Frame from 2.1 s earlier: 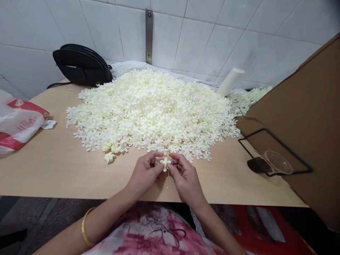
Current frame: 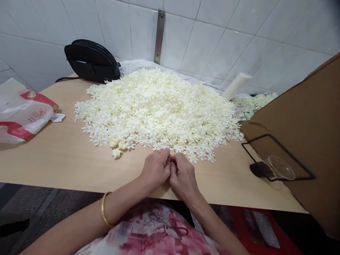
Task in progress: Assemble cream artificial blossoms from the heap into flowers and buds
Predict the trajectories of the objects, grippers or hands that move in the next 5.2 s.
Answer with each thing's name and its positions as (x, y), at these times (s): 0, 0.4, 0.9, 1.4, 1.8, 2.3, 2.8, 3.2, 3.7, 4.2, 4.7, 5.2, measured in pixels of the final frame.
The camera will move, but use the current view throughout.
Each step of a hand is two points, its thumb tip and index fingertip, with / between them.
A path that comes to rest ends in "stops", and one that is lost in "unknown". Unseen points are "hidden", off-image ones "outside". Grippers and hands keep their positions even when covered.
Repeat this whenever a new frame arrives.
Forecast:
small cream artificial flower: (170, 159) (166, 162) (164, 159) (163, 154) (162, 156) (165, 161) (166, 165) (167, 167) (171, 166) (171, 166) (170, 166) (175, 168)
left hand: (167, 162)/(170, 164) (161, 159)/(165, 165) (155, 169)/(163, 163) (160, 169)/(165, 160) (159, 157)/(164, 155) (163, 164)/(164, 165) (161, 172)/(161, 171) (160, 171)/(157, 170) (160, 170)/(157, 171) (163, 172)/(159, 172) stops
right hand: (174, 164)/(169, 165) (169, 171)/(163, 162) (172, 174)/(163, 160) (173, 171)/(163, 159) (172, 171)/(163, 157) (173, 167)/(165, 160) (167, 169)/(165, 159) (167, 171)/(167, 157) (172, 169)/(174, 156) (171, 170)/(174, 161) (171, 169)/(170, 162) (178, 167)/(177, 177)

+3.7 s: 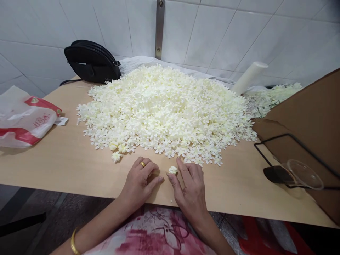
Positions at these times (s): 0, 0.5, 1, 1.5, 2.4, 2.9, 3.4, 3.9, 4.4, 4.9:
small cream artificial flower: (173, 170) (173, 171) (172, 170) (177, 173) (200, 172) (180, 164) (171, 140) (165, 133) (164, 134) (167, 137)
left hand: (160, 175)/(158, 176) (163, 177)/(160, 177) (163, 178)/(160, 177) (162, 178)/(159, 178) (178, 163)/(177, 145) (172, 154)/(173, 157) (167, 133)/(167, 139) (163, 131)/(163, 141) (165, 134)/(159, 137) (166, 135)/(170, 133)
right hand: (173, 174)/(176, 159) (173, 175)/(175, 165) (172, 174)/(171, 165) (179, 173)/(178, 182) (200, 174)/(198, 177) (182, 166)/(180, 173) (176, 134)/(169, 137) (164, 138)/(166, 138) (164, 139)/(162, 136) (168, 137)/(170, 138)

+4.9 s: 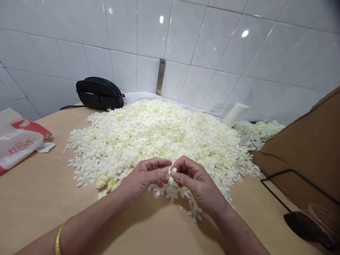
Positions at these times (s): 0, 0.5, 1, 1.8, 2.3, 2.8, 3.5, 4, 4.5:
small cream artificial flower: (172, 174) (173, 178) (177, 185) (176, 187) (172, 184) (172, 185) (170, 188) (174, 185) (176, 183)
left hand: (170, 170)/(173, 167) (175, 185)/(170, 180) (175, 188)/(173, 181) (180, 192)/(174, 196) (181, 191)/(174, 193) (178, 188)/(172, 189) (170, 186)/(173, 198) (177, 191)/(174, 192) (173, 182)/(170, 182)
right hand: (173, 173)/(175, 175) (183, 177)/(174, 173) (180, 186)/(180, 187) (182, 186)/(175, 180) (180, 190)/(172, 181) (176, 190)/(170, 180) (176, 196)/(168, 189) (178, 189)/(174, 186) (181, 189)/(178, 182)

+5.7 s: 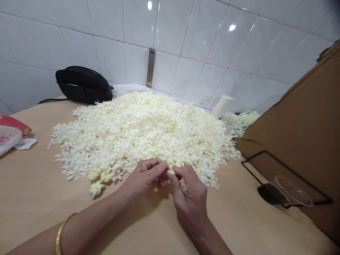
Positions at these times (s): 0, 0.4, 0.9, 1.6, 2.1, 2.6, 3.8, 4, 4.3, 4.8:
small cream artificial flower: (170, 172) (169, 171) (166, 175) (171, 175) (181, 171) (149, 198) (158, 155) (160, 155) stops
left hand: (169, 165)/(168, 178) (171, 172)/(165, 177) (167, 169)/(162, 175) (124, 172)/(130, 174) (106, 199)/(115, 186) (151, 208)/(149, 215) (160, 148)/(156, 162) (161, 147)/(159, 163) (165, 153)/(161, 161) (163, 154)/(158, 162)
right hand: (174, 177)/(169, 175) (170, 178)/(170, 170) (168, 180)/(166, 174) (171, 179)/(175, 168) (181, 176)/(177, 171) (157, 216)/(156, 188) (165, 157)/(161, 157) (166, 157)/(162, 159) (168, 156)/(162, 163) (169, 155)/(164, 160)

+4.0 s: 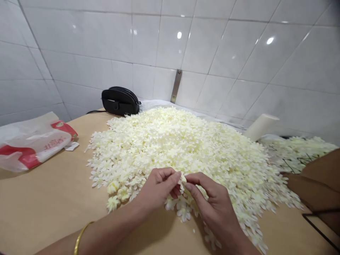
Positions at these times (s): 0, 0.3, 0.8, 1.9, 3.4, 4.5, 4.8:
left hand: (184, 173)/(181, 191) (189, 181)/(183, 188) (186, 181)/(180, 189) (186, 183)/(183, 186) (181, 178)/(176, 182) (185, 190)/(180, 185) (183, 189)/(177, 180)
right hand: (189, 185)/(184, 187) (192, 185)/(184, 192) (194, 184)/(186, 189) (192, 187)/(185, 190) (200, 178)/(193, 174) (192, 188)/(184, 191) (202, 176)/(196, 173)

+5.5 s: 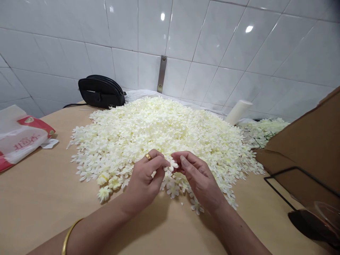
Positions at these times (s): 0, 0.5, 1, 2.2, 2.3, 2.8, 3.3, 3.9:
left hand: (165, 168)/(172, 170) (165, 162)/(169, 160) (170, 169)/(173, 170) (168, 173)/(176, 170) (167, 174)/(178, 170) (165, 168)/(172, 166) (169, 169)/(177, 158) (164, 159)/(164, 155)
right hand: (181, 160)/(173, 158) (177, 162)/(175, 160) (179, 158)/(175, 160) (186, 170)/(179, 169) (188, 173)/(181, 173) (188, 173)/(178, 177) (188, 170)/(182, 172) (185, 163)/(179, 158)

